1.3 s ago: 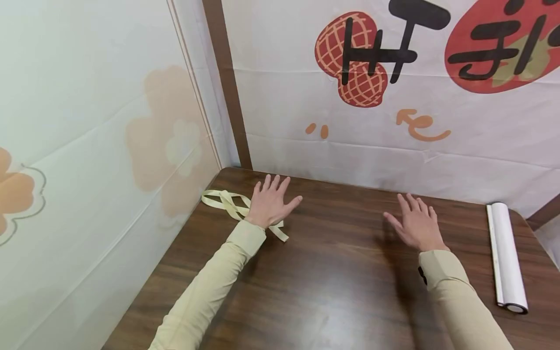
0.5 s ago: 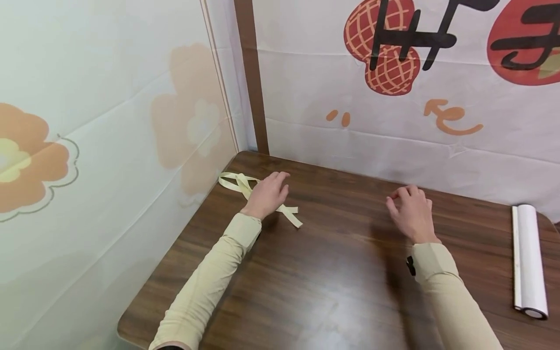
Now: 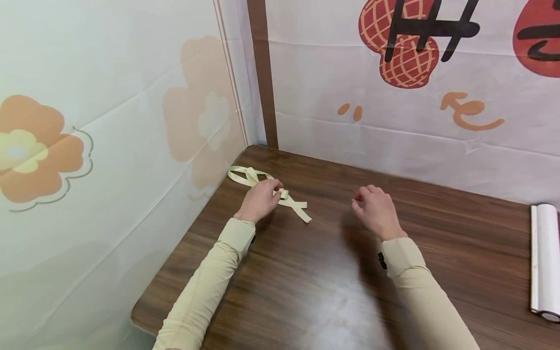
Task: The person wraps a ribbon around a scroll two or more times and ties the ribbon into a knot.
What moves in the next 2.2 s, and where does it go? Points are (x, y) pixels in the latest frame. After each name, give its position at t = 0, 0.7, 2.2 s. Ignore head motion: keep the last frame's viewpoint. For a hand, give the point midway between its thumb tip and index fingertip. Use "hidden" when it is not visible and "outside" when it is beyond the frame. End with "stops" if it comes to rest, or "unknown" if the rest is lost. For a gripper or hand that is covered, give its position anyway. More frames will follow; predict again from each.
left hand: (269, 190) (275, 207) (283, 217)
right hand: (344, 201) (295, 220) (311, 231)

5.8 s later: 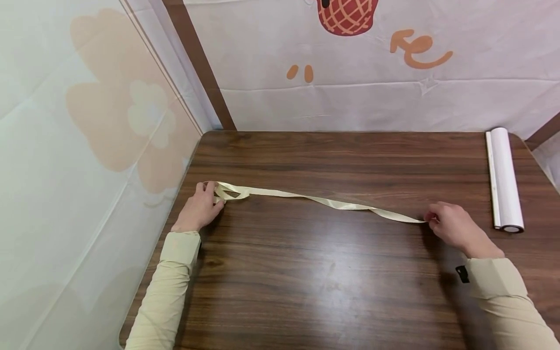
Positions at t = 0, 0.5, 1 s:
cream satin ribbon: (284, 194) (295, 195) (304, 199)
left hand: (208, 191) (199, 192) (193, 193)
right hand: (417, 221) (434, 224) (460, 229)

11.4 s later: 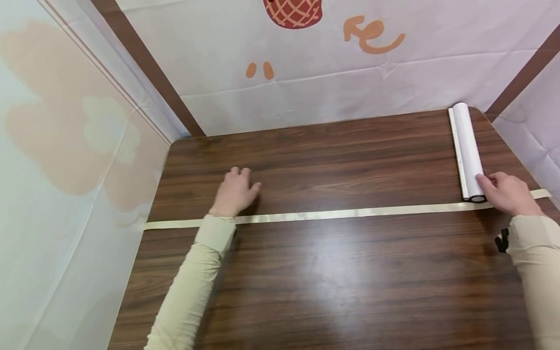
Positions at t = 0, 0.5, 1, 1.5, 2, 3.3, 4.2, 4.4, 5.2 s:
cream satin ribbon: (343, 214) (343, 214) (343, 214) (343, 214) (343, 214) (334, 217) (324, 210) (336, 208) (336, 208)
white rolled scroll: (467, 153) (467, 153) (466, 151) (465, 150) (459, 147) (411, 154) (360, 168) (352, 171) (334, 191)
left hand: (243, 179) (327, 196) (317, 213) (285, 225) (280, 225) (277, 225) (278, 214) stops
right hand: (474, 177) (458, 183) (459, 178) (458, 178) (447, 176) (390, 181) (347, 199) (341, 203) (323, 225)

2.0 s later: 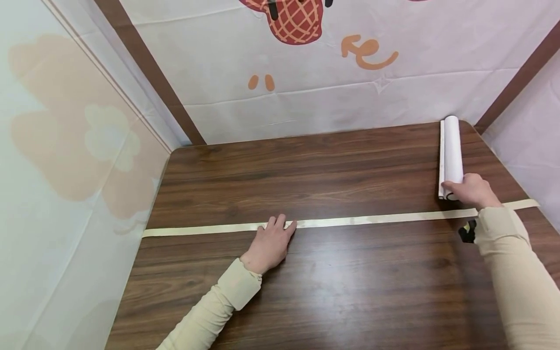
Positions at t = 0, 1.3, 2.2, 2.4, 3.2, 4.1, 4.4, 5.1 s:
cream satin ribbon: (347, 221) (332, 220) (323, 210) (335, 207) stops
white rolled scroll: (452, 158) (406, 164) (357, 176) (349, 180) (332, 199) (332, 203) stops
left hand: (278, 232) (275, 232) (277, 221) (277, 220) (276, 217) (276, 219) (275, 221) (250, 220)
right hand: (441, 186) (386, 190) (345, 206) (339, 210) (321, 231) (323, 234) (323, 236) (347, 218)

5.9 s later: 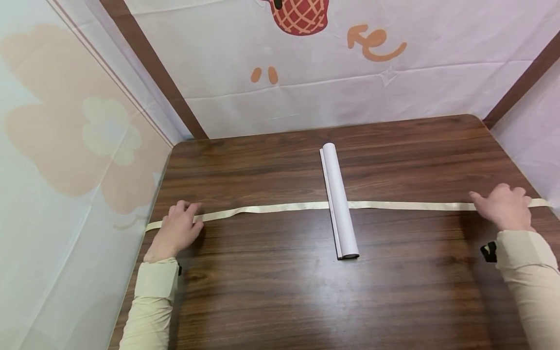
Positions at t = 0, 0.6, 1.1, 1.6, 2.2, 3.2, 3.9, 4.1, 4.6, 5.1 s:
cream satin ribbon: (353, 204) (351, 201) (345, 206) (338, 213) (305, 206) (298, 210) (283, 215) (287, 215) (262, 218) (251, 217)
left hand: (190, 211) (172, 215) (163, 221) (163, 224) (163, 223) (159, 224) stops
right hand: (474, 194) (479, 205) (471, 208) (451, 199) (415, 174) (323, 142) (267, 140) (253, 144) (226, 161) (217, 175)

